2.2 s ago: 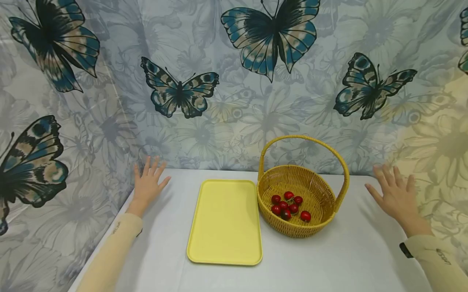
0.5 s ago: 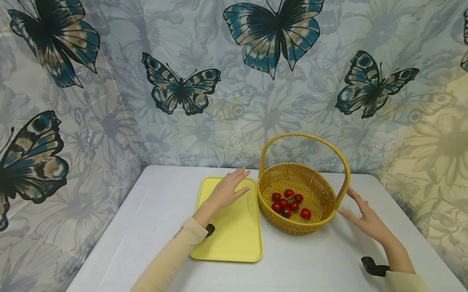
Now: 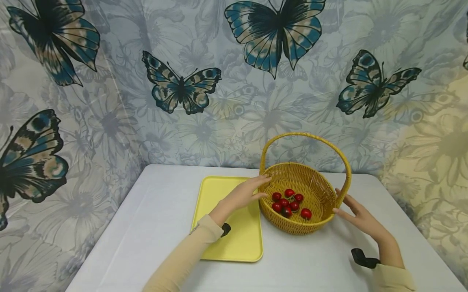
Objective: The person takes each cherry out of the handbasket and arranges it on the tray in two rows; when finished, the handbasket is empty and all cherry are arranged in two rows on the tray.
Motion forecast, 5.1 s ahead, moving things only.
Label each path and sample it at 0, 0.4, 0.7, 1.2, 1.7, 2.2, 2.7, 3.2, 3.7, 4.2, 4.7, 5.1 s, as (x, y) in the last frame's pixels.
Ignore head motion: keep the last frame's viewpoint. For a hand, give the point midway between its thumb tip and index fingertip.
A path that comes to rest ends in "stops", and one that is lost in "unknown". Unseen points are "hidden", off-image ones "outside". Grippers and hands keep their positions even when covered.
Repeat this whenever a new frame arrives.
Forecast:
red cherry: (276, 196) (276, 196) (276, 196) (276, 196) (278, 196) (280, 195) (281, 192) (286, 193) (283, 196) (270, 193) (246, 192) (229, 192)
left hand: (276, 187) (285, 189) (287, 190) (288, 194) (287, 198) (288, 199) (290, 196) (296, 196) (293, 198) (281, 196) (256, 194) (238, 194)

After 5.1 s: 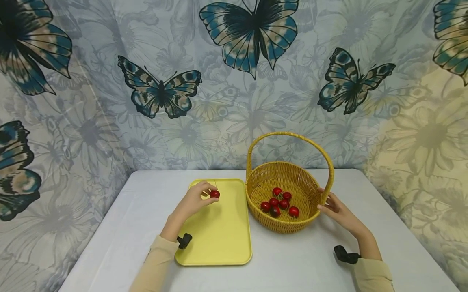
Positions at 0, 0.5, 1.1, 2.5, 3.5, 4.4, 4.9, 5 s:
red cherry: (214, 195) (203, 196) (198, 201) stops
left hand: (224, 196) (213, 198) (207, 203) (210, 199) (234, 199) (266, 201) (274, 202) (275, 202)

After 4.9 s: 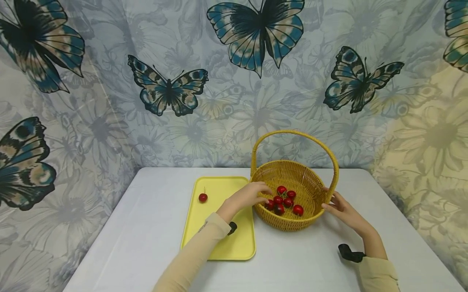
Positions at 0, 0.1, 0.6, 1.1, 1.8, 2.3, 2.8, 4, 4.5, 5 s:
red cherry: (269, 204) (269, 204) (270, 204) (270, 205) (273, 199) (273, 194) (271, 191) (255, 186) (243, 186) (227, 187)
left hand: (278, 200) (279, 200) (281, 204) (280, 206) (283, 203) (283, 196) (281, 193) (266, 188) (252, 187) (236, 188)

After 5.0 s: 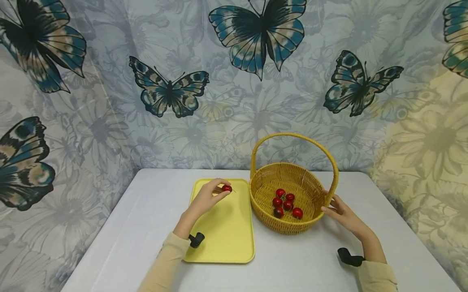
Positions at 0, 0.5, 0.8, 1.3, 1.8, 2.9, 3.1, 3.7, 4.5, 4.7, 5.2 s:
red cherry: (227, 189) (217, 190) (214, 191) (212, 193) (212, 197) stops
left hand: (236, 190) (226, 191) (223, 193) (221, 195) (222, 199) (221, 199) (223, 198) (236, 196) (264, 199) (271, 201) (281, 203)

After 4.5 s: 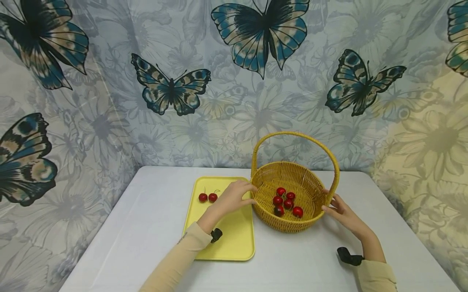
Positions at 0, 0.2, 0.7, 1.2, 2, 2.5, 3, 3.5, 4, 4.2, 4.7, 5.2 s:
red cherry with dark patch: (279, 211) (279, 211) (279, 211) (279, 211) (280, 211) (280, 211) (281, 211) (282, 210) (287, 204) (288, 201) (283, 199) (273, 197)
left hand: (264, 198) (271, 200) (282, 202) (286, 206) (288, 210) (288, 212) (288, 213) (290, 212) (295, 206) (296, 205) (292, 203) (282, 199)

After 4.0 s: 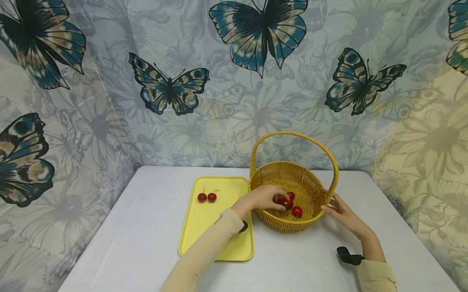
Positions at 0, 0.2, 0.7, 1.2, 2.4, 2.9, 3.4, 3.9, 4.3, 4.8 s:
red cherry with dark patch: (287, 204) (287, 201) (282, 199) (272, 197) (234, 193) (223, 194) (221, 195) stops
left hand: (294, 206) (295, 204) (291, 203) (281, 199) (242, 195) (232, 195) (230, 196) (229, 197) (230, 196) (234, 195)

